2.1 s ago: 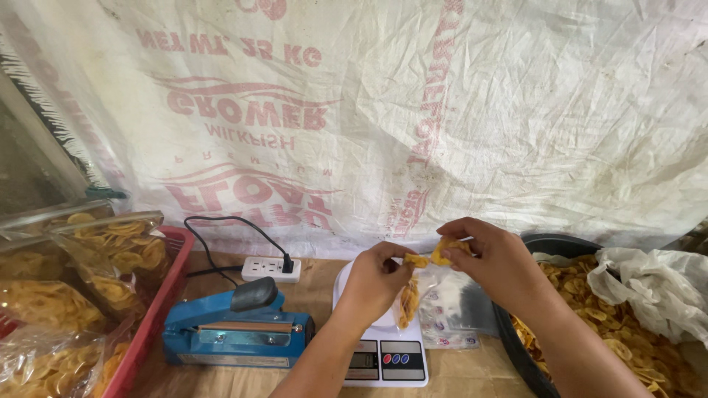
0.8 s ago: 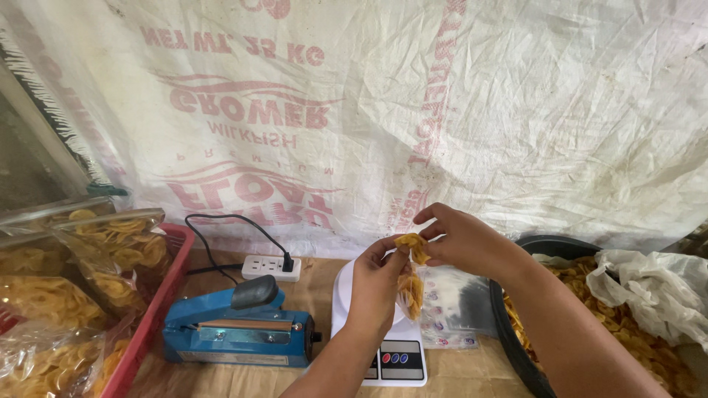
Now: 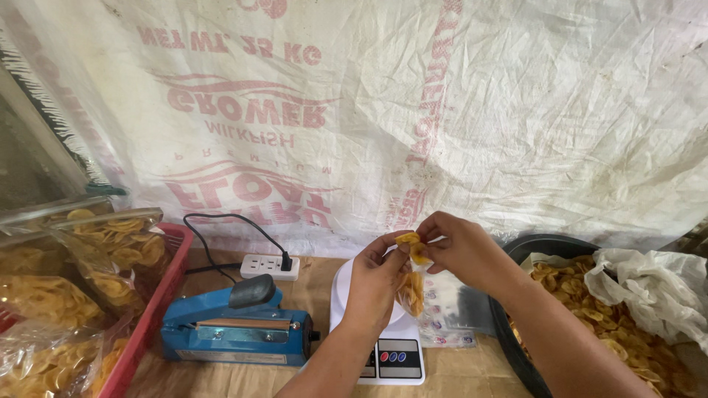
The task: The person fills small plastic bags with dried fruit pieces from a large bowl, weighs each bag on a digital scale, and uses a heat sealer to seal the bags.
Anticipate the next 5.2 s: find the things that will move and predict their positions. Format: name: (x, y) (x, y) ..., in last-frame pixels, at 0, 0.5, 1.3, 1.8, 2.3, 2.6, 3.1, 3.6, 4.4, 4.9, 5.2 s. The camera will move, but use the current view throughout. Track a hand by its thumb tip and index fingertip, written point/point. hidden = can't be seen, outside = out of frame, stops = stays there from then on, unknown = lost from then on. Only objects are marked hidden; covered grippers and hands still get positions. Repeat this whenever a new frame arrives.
small clear plastic bag of banana chips: (413, 287) (409, 288) (409, 293) (407, 296) (409, 298) (409, 299) (409, 296) (407, 298) (407, 301) (428, 287) (410, 279)
yellow banana chip: (407, 238) (406, 239) (418, 234) (410, 238) (413, 239) (414, 240) (420, 253) hidden hidden hidden hidden
left hand: (406, 247)/(411, 237) (406, 249)/(412, 236) (412, 251)/(415, 237) (412, 249)/(415, 236) (414, 252)/(417, 239) (411, 251)/(415, 239) (410, 251)/(418, 243) (409, 258)/(408, 242) (404, 260)/(408, 245) (397, 278)/(417, 268) (376, 284)/(382, 278)
right hand: (422, 251)/(417, 240) (426, 242)/(424, 232) (419, 246)/(416, 222) (423, 258)/(412, 229) (421, 259)/(415, 234) (424, 252)/(419, 230) (429, 247)/(423, 246) (424, 263)/(418, 255) (424, 294)/(415, 276) (442, 272)/(437, 266) (442, 264)/(432, 259)

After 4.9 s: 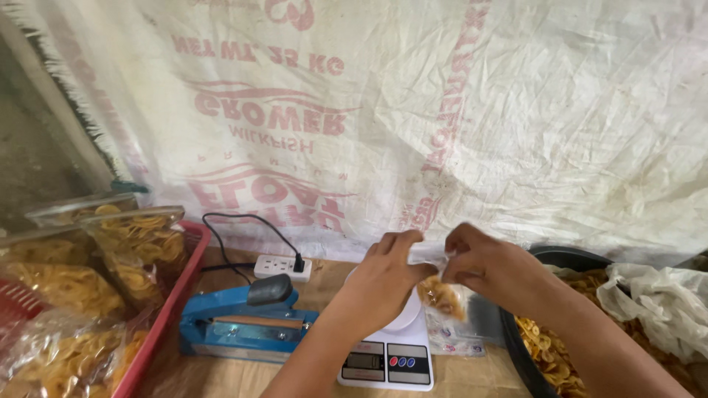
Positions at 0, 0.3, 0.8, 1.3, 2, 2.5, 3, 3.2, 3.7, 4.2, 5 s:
small clear plastic bag of banana chips: (439, 293) (421, 284) (391, 285) stops
yellow banana chip: hidden hidden hidden hidden hidden (391, 300) (453, 309) (444, 313) (453, 311) (444, 317) (450, 318)
left hand: (407, 283)/(427, 274) (387, 289)/(392, 283) (365, 314)/(374, 306) (371, 301)/(388, 288) (368, 318)/(386, 296) (366, 317)/(385, 289) (404, 323)/(408, 292) (436, 328)/(443, 299) (440, 334)/(449, 304) (435, 339)/(440, 309) (431, 321)/(436, 292)
right hand: (452, 278)/(448, 273) (452, 271)/(442, 266) (432, 305)/(414, 296) (569, 271)/(562, 251) (409, 321)/(404, 304) (402, 310)/(399, 293) (468, 323)/(465, 315) (457, 325)/(448, 321) (455, 325)/(448, 302) (445, 332)/(438, 312) (448, 325)/(442, 322)

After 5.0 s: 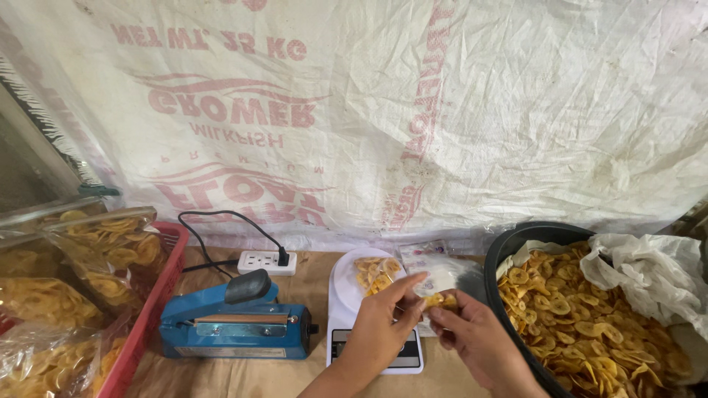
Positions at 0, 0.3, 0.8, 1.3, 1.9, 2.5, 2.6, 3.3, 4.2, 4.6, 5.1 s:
small clear plastic bag of banana chips: (376, 274) (376, 274) (381, 275) (389, 274) (388, 318) (417, 313) (424, 328) (395, 277) (387, 278) (404, 265) (418, 266)
yellow banana chip: (439, 301) (575, 274) hidden hidden hidden hidden hidden hidden hidden hidden hidden
left hand: (420, 305)/(424, 276) (368, 266)/(375, 248) (361, 306)/(385, 298) (355, 280)/(362, 265) (385, 307)/(386, 300) (395, 321)/(391, 310) (397, 321)/(386, 308) (415, 268)/(391, 263) (398, 251)/(390, 247) (399, 244)/(400, 242) (414, 249)/(407, 229)
right hand: (438, 307)/(432, 304) (549, 283)/(562, 268) (452, 311)/(445, 292) (415, 278)/(421, 271) (411, 338)/(414, 318) (438, 316)/(446, 298) (436, 314)/(445, 296) (429, 272)/(430, 248) (403, 267)/(393, 266) (433, 259)/(421, 256) (437, 260)/(429, 251)

